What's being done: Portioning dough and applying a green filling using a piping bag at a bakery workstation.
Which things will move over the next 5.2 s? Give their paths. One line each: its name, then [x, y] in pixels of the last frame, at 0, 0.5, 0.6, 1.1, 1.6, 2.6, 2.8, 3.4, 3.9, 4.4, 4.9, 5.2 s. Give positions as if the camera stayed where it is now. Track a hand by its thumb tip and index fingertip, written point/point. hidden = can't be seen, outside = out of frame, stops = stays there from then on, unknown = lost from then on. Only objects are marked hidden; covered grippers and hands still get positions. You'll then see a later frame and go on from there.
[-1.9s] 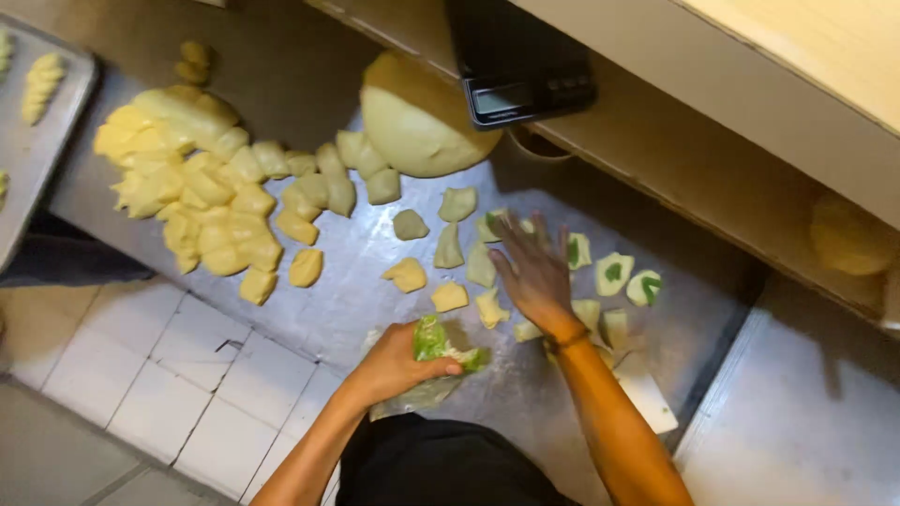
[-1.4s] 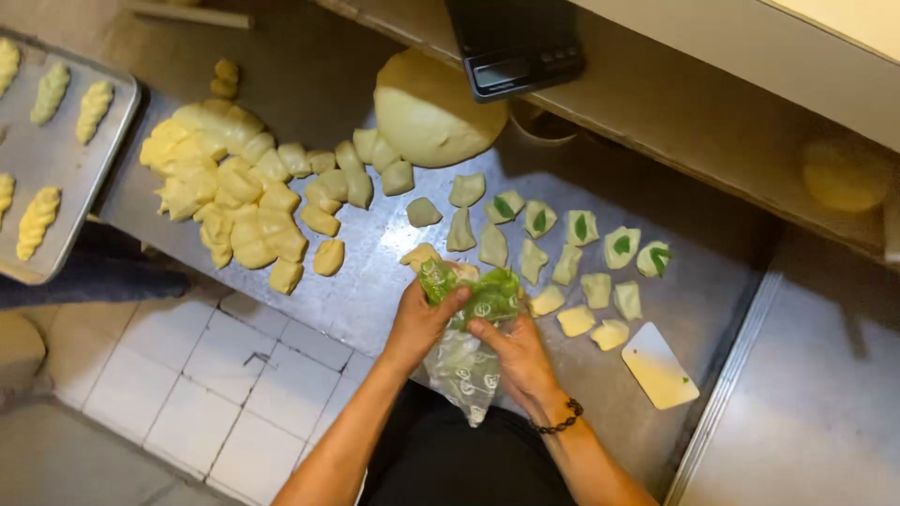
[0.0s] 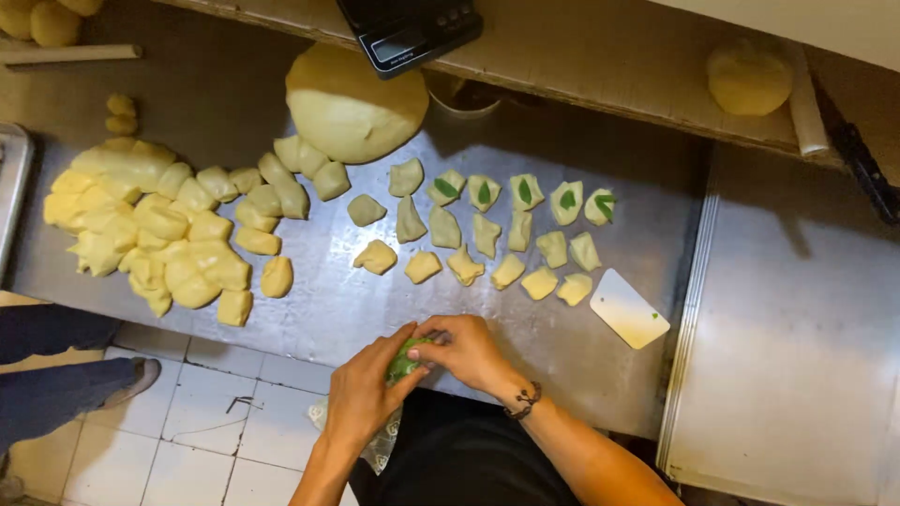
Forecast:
piping bag with green filling: [390, 398] [337, 387] [331, 392] [304, 396] [304, 390] [353, 416] [350, 419] [346, 426] [401, 421] [415, 416] [412, 409] [433, 409]
small plain dough piece: [366, 209] [366, 209] [366, 209] [366, 209] [310, 270] [351, 292] stops
left hand: [426, 372]/[413, 322] [360, 350]/[339, 315] [348, 352]/[326, 316] [320, 351]/[300, 318] [313, 349]/[295, 316] [359, 372]/[342, 341] [357, 370]/[340, 340] [364, 377]/[348, 358] [435, 382]/[434, 364] [464, 377]/[465, 354] [451, 368]/[443, 348] [452, 356]/[451, 341]
right hand: [414, 351]/[415, 338] [450, 279]/[443, 262] [455, 246]/[452, 221] [385, 211]/[387, 178] [320, 287]/[313, 253] [517, 296]/[533, 262] [473, 303]/[493, 263] [379, 314]/[386, 275] [442, 375]/[437, 352] [467, 363]/[464, 349] [579, 273]/[585, 238] [544, 297]/[547, 264]

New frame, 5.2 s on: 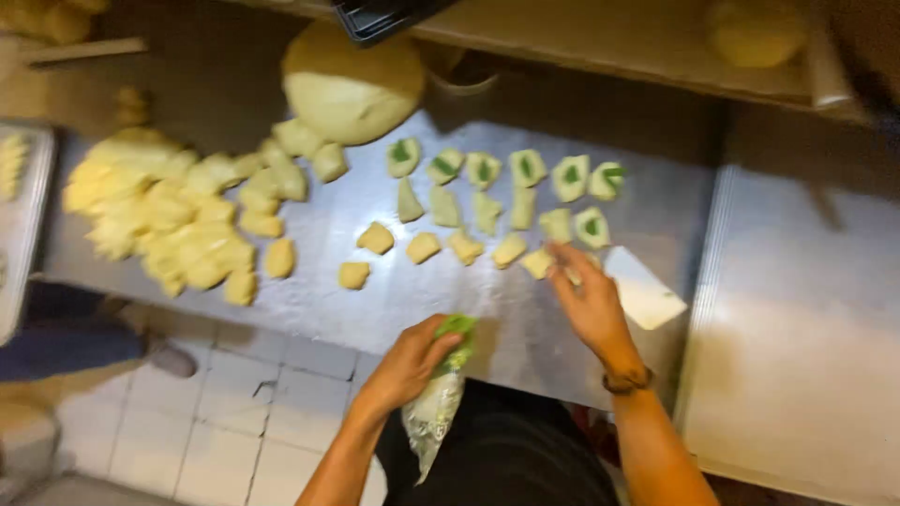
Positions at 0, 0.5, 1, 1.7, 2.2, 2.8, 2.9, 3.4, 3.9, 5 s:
piping bag with green filling: [436, 391] [419, 414] [406, 402] [417, 385] [409, 397] [404, 398] [413, 397] [398, 404] [401, 419] [409, 402]
left hand: [454, 337]/[455, 323] [469, 368]/[465, 352] [449, 361]/[441, 338] [438, 341]/[434, 328] [448, 343]/[442, 333] [432, 348]/[430, 341] [427, 344]/[430, 338] [423, 340]/[431, 336] [417, 367]/[427, 346] [412, 341]/[418, 339]
right hand: [549, 276]/[552, 243] [461, 357]/[459, 342] [555, 255]/[558, 236] [569, 252]/[571, 231] [447, 337]/[441, 314] [516, 231]/[530, 199] [520, 228]/[529, 201] [432, 340]/[426, 319] [457, 323]/[450, 312] [447, 317]/[446, 303]

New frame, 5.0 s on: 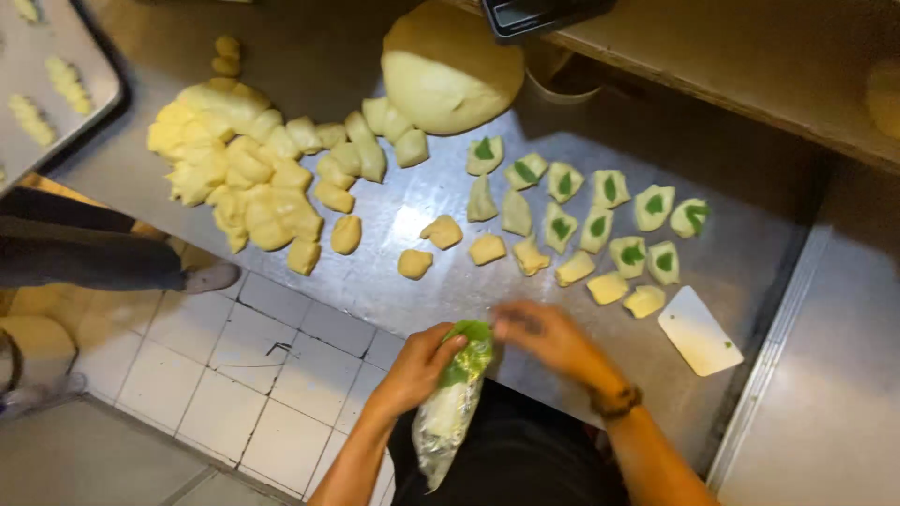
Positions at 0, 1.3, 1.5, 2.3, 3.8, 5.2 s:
piping bag with green filling: [450, 401] [465, 393] [456, 400] [439, 421] [453, 376] [468, 347]
left hand: [464, 341]/[467, 340] [467, 356]/[468, 318] [461, 357]/[459, 326] [462, 364]/[470, 357] [451, 316]/[463, 308] [501, 322]/[496, 282]
right hand: [502, 325]/[501, 309] [492, 329]/[490, 326] [489, 337]/[478, 319] [490, 336]/[485, 330] [516, 272]/[529, 234] [491, 320]/[490, 270]

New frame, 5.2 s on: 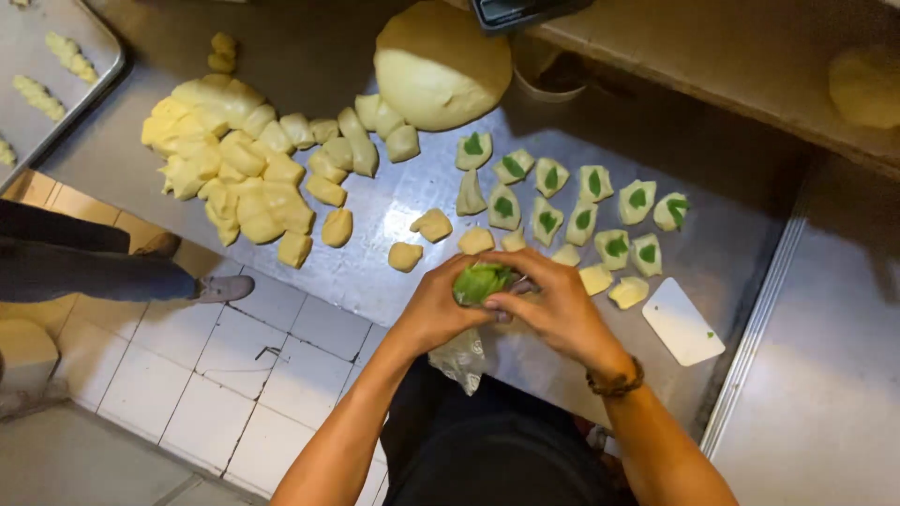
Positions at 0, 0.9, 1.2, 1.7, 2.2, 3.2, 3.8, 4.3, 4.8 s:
piping bag with green filling: [467, 327] [440, 352] [429, 352] [364, 320] [395, 317] [385, 384] [394, 373] [407, 394] [351, 391]
left hand: [500, 303]/[495, 264] [494, 319]/[478, 294] [476, 316]/[464, 296] [405, 276]/[407, 258] [437, 272]/[439, 264] [419, 329]/[416, 323] [429, 318]/[430, 310] [450, 341]/[452, 327] [388, 331]/[388, 321]
right hand: [490, 301]/[489, 251] [488, 296]/[488, 280] [480, 291]/[476, 278] [468, 222]/[481, 190] [444, 278]/[454, 239] [504, 258]/[514, 230] [503, 277]/[530, 247] [454, 331]/[452, 310] [469, 264]/[470, 229]

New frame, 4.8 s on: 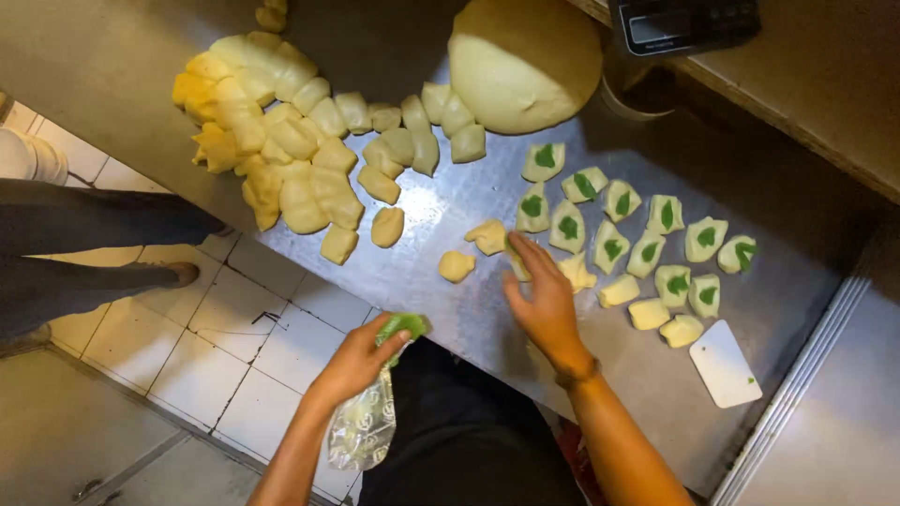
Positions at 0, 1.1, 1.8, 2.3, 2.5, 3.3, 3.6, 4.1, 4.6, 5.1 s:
piping bag with green filling: [368, 398] [377, 377] [374, 346] [405, 390] [407, 407] [404, 395] [437, 383] [441, 399] [423, 392] [426, 394]
small plain dough piece: [456, 266] [517, 177] [522, 102] [528, 27] stops
left hand: [410, 338]/[408, 325] [401, 339]/[398, 329] [396, 307]/[394, 295] [445, 328]/[451, 317] [459, 357]/[464, 345] [454, 340]/[454, 331] [483, 326]/[482, 316] [499, 354]/[498, 344] [484, 347]/[468, 346] [486, 350]/[471, 349]
right hand: [502, 277]/[506, 240] [516, 180]/[523, 163] [476, 65]/[496, 23] [452, 331]/[450, 297] [465, 350]/[462, 324] [532, 287]/[556, 250] [527, 322]/[534, 282] [503, 354]/[506, 325] [599, 302]/[587, 289] [564, 279]/[589, 261]

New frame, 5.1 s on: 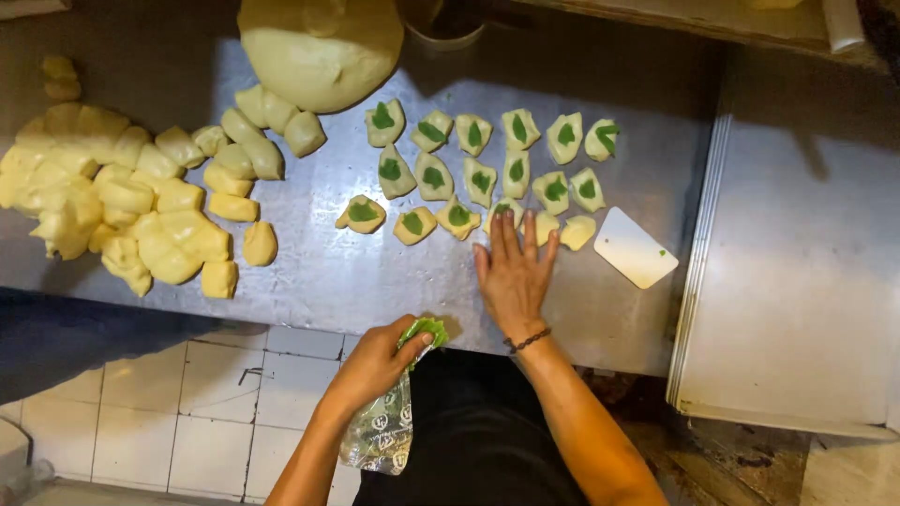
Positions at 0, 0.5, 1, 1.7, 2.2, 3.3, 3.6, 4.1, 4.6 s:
piping bag with green filling: [387, 401] [421, 383] [405, 403] [415, 398] [390, 403] [428, 361] [425, 359] [451, 369] [414, 347]
left hand: [429, 337]/[418, 341] [442, 331]/[443, 305] [437, 335]/[446, 350] [435, 335]/[438, 327] [413, 330]/[413, 325] [443, 303]/[463, 300] [436, 288]/[455, 296] [421, 297]/[458, 297] [431, 293]/[439, 289]
right hand: [479, 241]/[496, 216] [456, 317]/[449, 274] [443, 328]/[438, 315] [440, 333]/[436, 315] [550, 258]/[559, 229] [435, 323]/[429, 318] [436, 318]/[428, 315] [443, 332]/[435, 343] [457, 307]/[457, 240]

